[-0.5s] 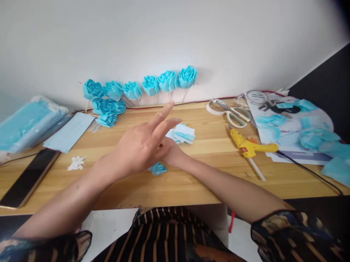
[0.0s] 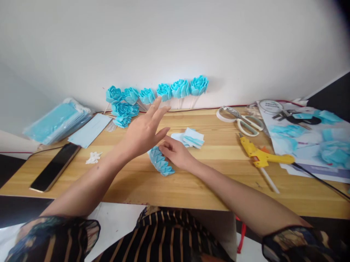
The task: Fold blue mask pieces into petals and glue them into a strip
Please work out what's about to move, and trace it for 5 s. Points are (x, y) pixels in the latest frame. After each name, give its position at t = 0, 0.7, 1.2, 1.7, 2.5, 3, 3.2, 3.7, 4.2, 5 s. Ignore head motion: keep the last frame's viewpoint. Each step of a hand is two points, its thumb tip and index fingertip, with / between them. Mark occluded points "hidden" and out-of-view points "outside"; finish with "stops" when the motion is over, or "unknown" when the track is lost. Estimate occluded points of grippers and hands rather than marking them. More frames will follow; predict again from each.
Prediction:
blue folded petal strip: (160, 162) (161, 158) (163, 144) (163, 147) (164, 149) (165, 152) (165, 152) (165, 153) (165, 152) (163, 146)
left hand: (164, 129)/(170, 110) (141, 116)/(142, 107) (152, 128)/(161, 139) (159, 138)/(158, 146) (160, 139)/(158, 147) (161, 140)/(160, 150) (162, 141)/(160, 149) (163, 142)/(159, 150) (162, 141)/(158, 149) (158, 137)/(156, 145)
right hand: (159, 148)/(157, 146) (161, 145)/(155, 133) (167, 134)/(164, 122) (166, 135)/(162, 128) (167, 134)/(163, 129) (164, 139)/(161, 129) (163, 139)/(161, 129) (163, 140)/(160, 130) (163, 139)/(161, 127) (163, 140)/(161, 125)

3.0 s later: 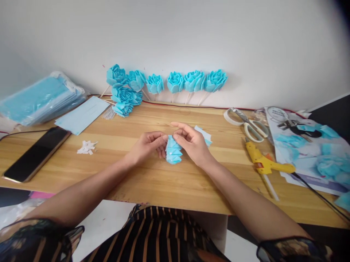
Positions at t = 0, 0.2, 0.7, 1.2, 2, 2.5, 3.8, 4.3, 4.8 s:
blue folded petal strip: (173, 150) (173, 150) (173, 151) (173, 150) (171, 144) (171, 140) (170, 134) stops
left hand: (172, 137)/(167, 148) (173, 139)/(167, 147) (174, 140)/(166, 147) (173, 138)/(165, 146) (168, 133)/(164, 141) (163, 126)/(162, 137) (164, 128)/(164, 138) (171, 138)/(164, 142) (167, 132)/(162, 139)
right hand: (173, 136)/(170, 124) (172, 136)/(169, 124) (171, 136)/(168, 125) (172, 136)/(170, 122) (173, 137)/(170, 120) (170, 139)/(173, 143) (172, 134)/(175, 144) stops

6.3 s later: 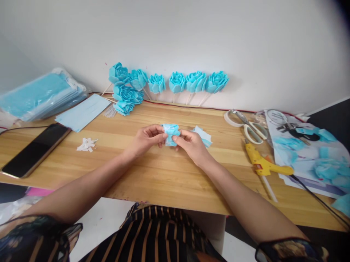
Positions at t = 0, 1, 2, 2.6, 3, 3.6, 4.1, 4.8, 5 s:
blue folded petal strip: (172, 135) (164, 125) (161, 122) (162, 123) (167, 126) (164, 130) (167, 125) (198, 143) (193, 143)
left hand: (170, 135)/(166, 135) (166, 132)/(159, 127) (163, 129)/(155, 124) (165, 130)/(158, 125) (168, 134)/(162, 127) (151, 118)/(158, 122) (146, 111)/(152, 121) (149, 113)/(160, 130) (150, 115)/(161, 130)
right hand: (172, 137)/(175, 143) (166, 143)/(168, 142) (172, 134)/(170, 139) (176, 129)/(171, 138) (174, 131)/(174, 138) (173, 134)/(174, 143) (180, 129)/(175, 128) (186, 130)/(187, 127) (185, 133)/(186, 128)

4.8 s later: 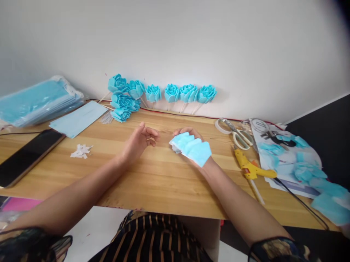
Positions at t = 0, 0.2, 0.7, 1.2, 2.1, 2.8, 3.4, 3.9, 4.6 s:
blue folded petal strip: (191, 148) (186, 149) (171, 142) (165, 136) (163, 139) (166, 138) (167, 142) (170, 145) (171, 148)
left hand: (146, 121)/(156, 136) (147, 122)/(156, 136) (152, 124)/(162, 135) (150, 123)/(163, 136) (167, 147)/(166, 139) (164, 143)/(165, 137) (166, 144)/(166, 138) (165, 141)/(165, 143) (167, 142)/(163, 146)
right hand: (180, 136)/(181, 134) (179, 139)/(180, 135) (172, 138)/(172, 133) (175, 134)/(175, 129) (167, 143)/(165, 130) (169, 139)/(166, 130) (169, 141)/(167, 130) (167, 143)/(166, 130) (169, 139)/(175, 146)

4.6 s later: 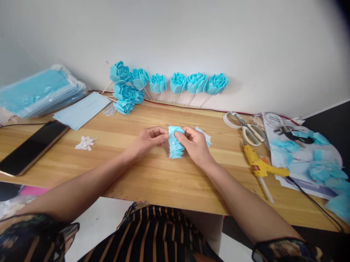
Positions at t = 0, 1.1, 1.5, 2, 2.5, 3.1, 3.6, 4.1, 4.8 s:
blue folded petal strip: (176, 142) (169, 139) (166, 135) (170, 132) (170, 131) (173, 136) (169, 133) (170, 134) (175, 135)
left hand: (173, 136)/(168, 140) (169, 132)/(164, 136) (164, 126)/(159, 130) (162, 122)/(163, 132) (170, 138)/(167, 134) (173, 138)/(168, 141) (167, 131)/(162, 136) (170, 136)/(165, 138) (174, 142)/(169, 144)
right hand: (175, 133)/(180, 141) (183, 128)/(169, 127) (184, 126)/(168, 135) (172, 135)/(177, 141) (178, 130)/(178, 140) (173, 140)/(175, 141) (176, 132)/(175, 141) (173, 135)/(176, 144) (175, 132)/(182, 141)

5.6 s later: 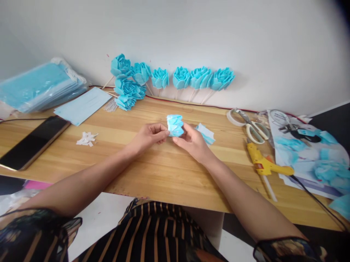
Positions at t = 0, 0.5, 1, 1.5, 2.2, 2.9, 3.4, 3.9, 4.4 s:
blue folded petal strip: (175, 125) (175, 127) (176, 126) (173, 128) (174, 127) (175, 127) (169, 126) (160, 121) (166, 126)
left hand: (172, 133)/(167, 137) (173, 135)/(167, 140) (172, 133)/(167, 141) (172, 132)/(165, 136) (176, 138)/(169, 139) (176, 139)/(172, 142) (155, 110)/(167, 118) (150, 110)/(157, 112) (160, 114)/(167, 116)
right hand: (171, 138)/(173, 131) (175, 138)/(174, 135) (175, 137)/(175, 133) (172, 142)/(171, 135) (173, 138)/(171, 129) (176, 139)/(174, 131) (172, 142)/(168, 126) (171, 139)/(171, 118) (175, 132)/(170, 124)

